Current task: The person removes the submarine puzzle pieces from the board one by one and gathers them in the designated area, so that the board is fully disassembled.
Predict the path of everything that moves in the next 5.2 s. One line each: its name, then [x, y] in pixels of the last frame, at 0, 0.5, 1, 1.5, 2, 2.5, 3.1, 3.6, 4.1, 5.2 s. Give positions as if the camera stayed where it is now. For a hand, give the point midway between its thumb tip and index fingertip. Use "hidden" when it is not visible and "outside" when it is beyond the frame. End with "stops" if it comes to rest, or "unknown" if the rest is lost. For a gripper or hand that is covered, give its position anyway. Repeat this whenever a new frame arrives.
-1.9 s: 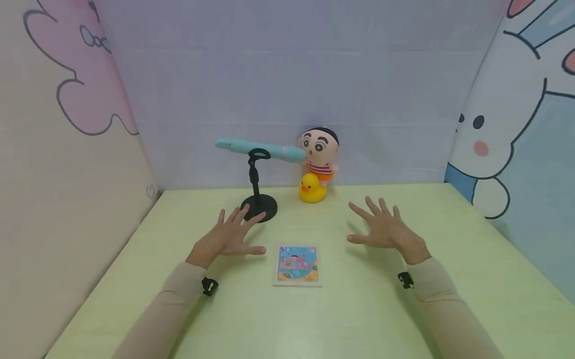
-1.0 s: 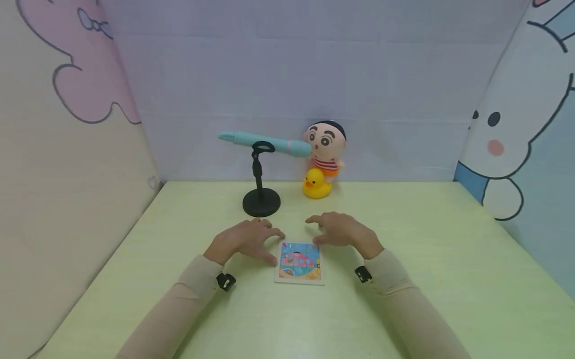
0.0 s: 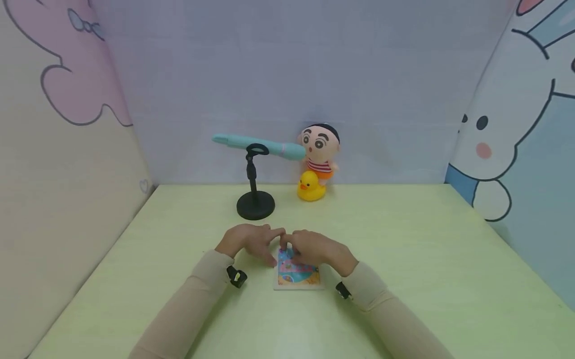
blue and pink corner puzzle piece: [285, 254] [285, 254] [285, 254] [285, 254] [285, 254] [285, 254] [284, 254] [291, 248] [314, 239] [334, 239]
right hand: [284, 256] [282, 256] [280, 258] [280, 258] [281, 258] [282, 256] [281, 256] [289, 245] [316, 235] [330, 233]

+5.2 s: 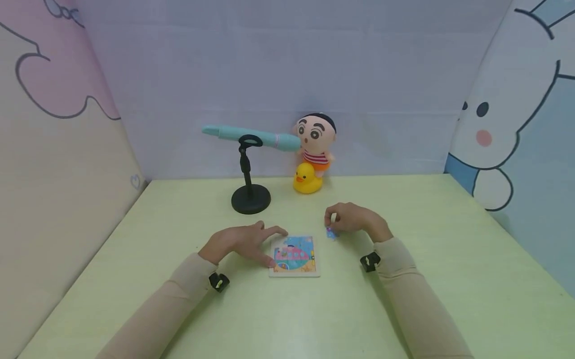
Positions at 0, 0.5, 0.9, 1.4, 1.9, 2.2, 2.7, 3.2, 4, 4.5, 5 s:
blue puzzle piece with dark mark: [295, 242] [295, 242] [291, 240] [292, 241] [290, 243] [293, 246] [319, 231] [346, 231] [351, 233] stops
right hand: [328, 227] [294, 241] [284, 247] [286, 247] [289, 245] [295, 243] [321, 227] [349, 227] [337, 226] [302, 242] [304, 239]

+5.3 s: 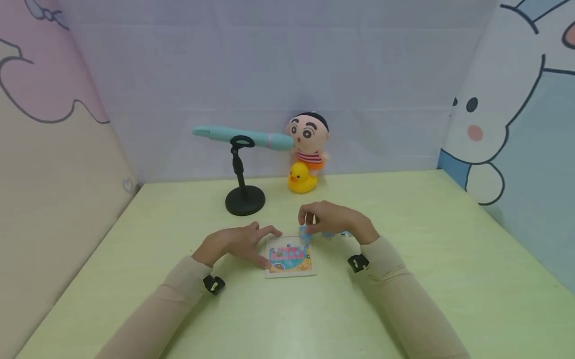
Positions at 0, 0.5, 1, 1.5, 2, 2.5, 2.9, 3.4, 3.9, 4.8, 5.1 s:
light blue corner puzzle piece: [305, 232] [342, 218] [363, 231] stops
right hand: [303, 230] [340, 216] [362, 227] [365, 228] [365, 227] [347, 220] [322, 220] [298, 235] [282, 249] [278, 249] [281, 243]

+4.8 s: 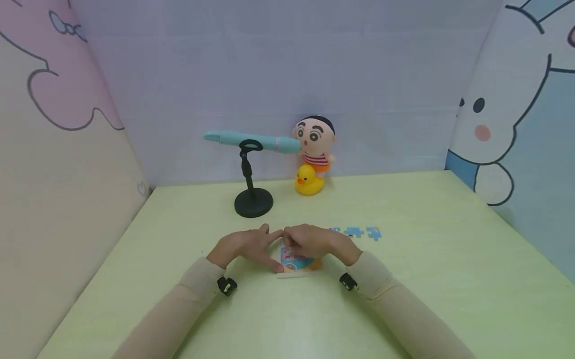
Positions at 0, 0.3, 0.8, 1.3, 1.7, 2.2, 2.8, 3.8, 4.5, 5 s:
pink and blue edge puzzle piece: [287, 252] [292, 249] [321, 242] [335, 247] stops
pink centre puzzle piece: [299, 253] [299, 253] [299, 253] [299, 253] [299, 253] [299, 253] [299, 253] [302, 248] [325, 245] [354, 246]
right hand: [287, 250] [291, 244] [323, 239] [337, 243] [339, 244] [328, 243] [301, 255] [301, 246] [324, 237] [356, 236]

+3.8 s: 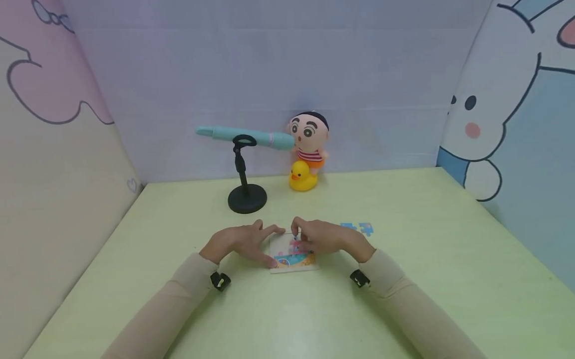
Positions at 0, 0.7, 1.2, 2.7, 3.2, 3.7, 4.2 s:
pink centre puzzle piece: [296, 245] [318, 242] [348, 243] [353, 245] stops
blue and pink submarine-tail puzzle piece: [306, 249] [306, 249] [306, 249] [306, 249] [304, 248] [322, 239] [362, 237]
right hand: [295, 243] [318, 234] [349, 233] [311, 247] [307, 249] [325, 236] [364, 234]

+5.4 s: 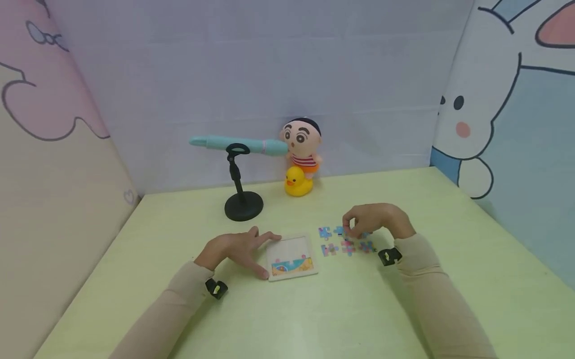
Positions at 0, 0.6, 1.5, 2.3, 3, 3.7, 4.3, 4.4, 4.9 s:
orange and blue corner puzzle piece: [279, 268] [279, 268] [278, 266] [278, 265] [306, 261] [328, 264] stops
right hand: [350, 235] [300, 253] [280, 268] [276, 260] [303, 252] [328, 258] [325, 256] [320, 255] [292, 263]

